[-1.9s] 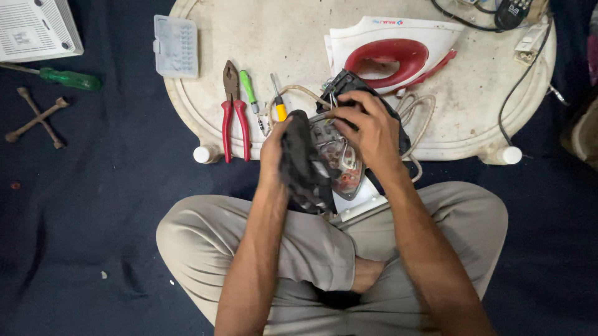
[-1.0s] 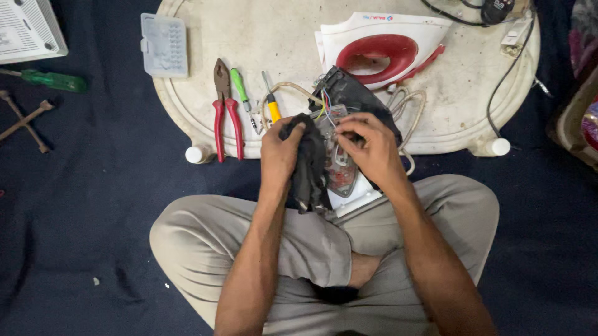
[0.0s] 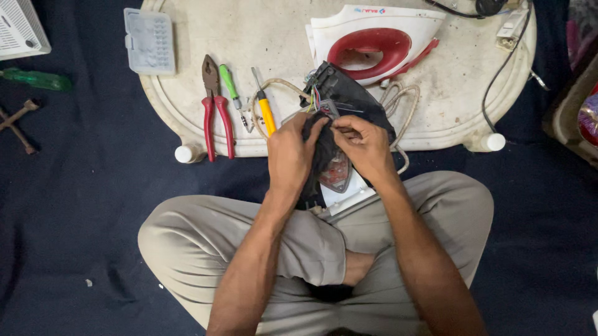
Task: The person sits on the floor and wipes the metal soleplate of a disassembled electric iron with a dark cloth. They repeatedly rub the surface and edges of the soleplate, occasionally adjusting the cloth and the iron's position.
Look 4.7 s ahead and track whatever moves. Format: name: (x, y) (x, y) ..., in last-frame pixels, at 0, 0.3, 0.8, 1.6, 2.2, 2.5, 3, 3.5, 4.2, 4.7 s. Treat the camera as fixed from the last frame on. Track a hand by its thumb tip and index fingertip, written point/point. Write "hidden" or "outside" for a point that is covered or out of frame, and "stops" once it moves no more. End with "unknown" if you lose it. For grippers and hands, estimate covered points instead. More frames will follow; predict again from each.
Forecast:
dark cloth: (318, 157) (320, 141) (315, 142) (288, 157) (287, 159) (287, 161) (295, 158) (300, 158) (302, 156) (304, 154)
metal iron soleplate: (334, 151) (332, 150) (331, 148) (323, 143) (323, 146) (324, 146) (326, 146) (327, 148) stops
left hand: (320, 122)/(311, 121) (326, 128)/(319, 116) (314, 110)/(307, 104) (263, 101)/(273, 111) (267, 105)/(277, 112) (269, 106)/(278, 115) (277, 106)/(291, 117) (283, 105)/(292, 119) (286, 103)/(295, 114) (289, 103)/(297, 113)
right hand: (334, 133)/(334, 124) (335, 131)/(333, 123) (334, 130)/(332, 120) (335, 123)/(336, 115) (334, 126)/(336, 120) (323, 134)/(326, 127) (328, 128)/(332, 126) (328, 132)/(325, 113) (324, 129)/(324, 119) (324, 131)/(323, 123)

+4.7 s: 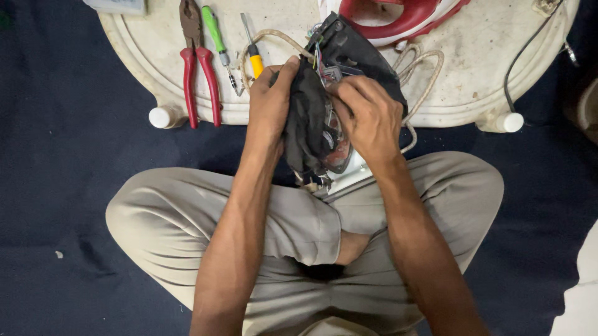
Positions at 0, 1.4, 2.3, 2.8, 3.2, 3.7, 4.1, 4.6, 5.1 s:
dark cloth: (306, 123) (288, 120) (299, 130) (294, 130) (288, 140) (286, 139) (278, 141) (284, 141) (289, 138)
left hand: (293, 60)/(301, 73) (281, 83)/(272, 67) (293, 85)/(287, 71) (290, 83)/(282, 72) (290, 96)/(288, 79) (292, 97)/(302, 71) (288, 98)/(302, 78) (295, 97)/(306, 74) (302, 89)/(311, 67)
right hand: (334, 97)/(333, 88) (356, 84)/(353, 73) (338, 86)/(333, 69) (332, 78)/(332, 67) (331, 64)/(336, 63) (324, 80)/(324, 69) (323, 83)/(324, 74) (331, 64)/(328, 67) (331, 64)/(329, 67)

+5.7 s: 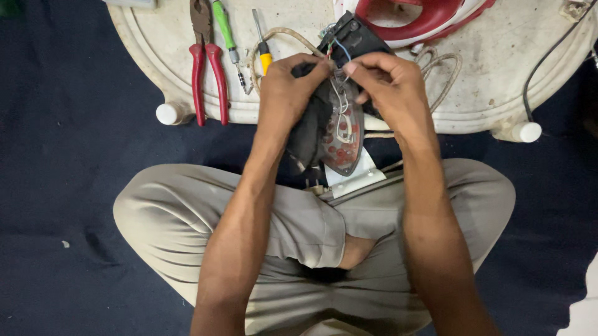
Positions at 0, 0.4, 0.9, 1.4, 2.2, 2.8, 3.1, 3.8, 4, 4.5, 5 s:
dark cloth: (308, 123) (294, 131) (294, 133) (294, 133) (292, 133) (289, 135) (276, 135) (285, 143) (286, 138) (291, 142) (298, 136)
metal iron soleplate: (341, 123) (337, 122) (337, 121) (337, 120) (335, 120) (334, 120) (328, 117) (329, 123) stops
left hand: (329, 64)/(326, 64) (316, 81)/(313, 76) (323, 80)/(316, 77) (324, 83)/(318, 79) (327, 86)/(319, 81) (317, 88)/(317, 81) (284, 91)/(288, 82) (307, 97)/(306, 92) (299, 84)/(297, 80) (317, 85)/(318, 72) (327, 77)/(315, 78)
right hand: (349, 69)/(347, 69) (350, 74)/(350, 65) (346, 80)/(348, 68) (345, 83)/(344, 73) (353, 86)/(348, 73) (348, 86)/(345, 73) (347, 83)/(346, 71) (331, 85)/(334, 74) (336, 80)/(339, 75) (344, 74)/(335, 76) (346, 80)/(334, 71)

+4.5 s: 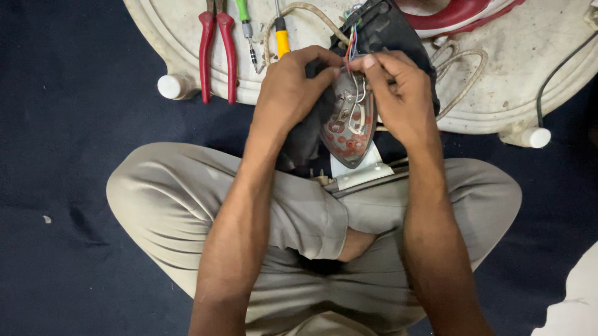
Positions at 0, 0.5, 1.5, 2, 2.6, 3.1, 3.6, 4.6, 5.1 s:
dark cloth: (304, 131) (311, 125) (309, 123) (303, 124) (302, 123) (313, 127) (313, 120) (312, 130) (310, 121)
metal iron soleplate: (348, 115) (349, 114) (349, 115) (347, 114) (349, 116) (352, 117) (357, 114) (350, 114) (360, 98)
left hand: (336, 71)/(337, 57) (347, 64)/(333, 64) (327, 74)/(329, 61) (324, 72)/(327, 55) (327, 64)/(318, 61) (347, 80)/(340, 74) (340, 57)/(340, 60) (324, 69)/(315, 67) (333, 61)/(326, 59)
right hand: (366, 61)/(355, 63) (368, 68)/(355, 57) (367, 80)/(372, 56) (358, 88)/(365, 58) (359, 88)/(364, 60) (363, 84)/(357, 58) (382, 65)/(377, 40) (372, 79)/(385, 56) (384, 76)/(401, 44)

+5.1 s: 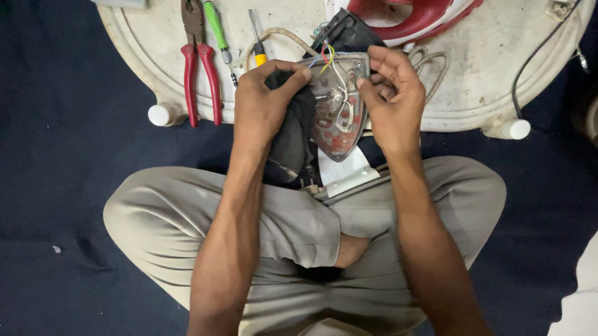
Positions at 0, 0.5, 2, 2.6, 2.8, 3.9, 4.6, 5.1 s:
dark cloth: (292, 131) (294, 128) (343, 124) (337, 125) (320, 122) (318, 83) (348, 61) (379, 55)
metal iron soleplate: (337, 105) (338, 103) (338, 107) (341, 106) (342, 109) (342, 130) (342, 130) (335, 113)
left hand: (306, 74)/(301, 72) (310, 73)/(309, 72) (340, 128)/(345, 90) (324, 110)/(319, 86) (307, 102)/(300, 81) (288, 62)/(295, 50) (341, 80)/(337, 48) (315, 112)/(305, 103)
right hand: (359, 83)/(372, 51) (359, 73)/(363, 51) (357, 76)/(360, 63) (356, 78)/(359, 63) (358, 77)/(359, 62) (339, 115)/(340, 55) (348, 107)/(362, 54) (380, 82)/(396, 45)

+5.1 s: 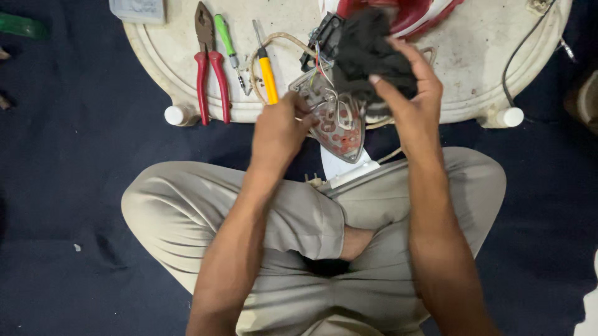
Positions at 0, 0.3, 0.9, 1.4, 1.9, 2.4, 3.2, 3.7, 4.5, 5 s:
dark cloth: (370, 58) (376, 66) (360, 68) (373, 66) (370, 65) (368, 67) (363, 66) (358, 67) (356, 69) (369, 72)
left hand: (315, 114)/(306, 106) (310, 111)/(306, 105) (309, 117)/(292, 95) (310, 111)/(294, 100) (310, 100)/(300, 81) (304, 94)/(300, 84) (302, 93)/(300, 81) (300, 101)/(301, 82) (303, 96)/(306, 84) (303, 92)/(290, 62)
right hand: (373, 83)/(386, 49) (380, 84)/(391, 55) (365, 92)/(374, 58) (372, 88)/(390, 50) (368, 85)/(390, 46) (368, 86)/(388, 46) (364, 85)/(381, 46) (359, 86)/(376, 46) (355, 88)/(373, 45) (373, 93)/(378, 69)

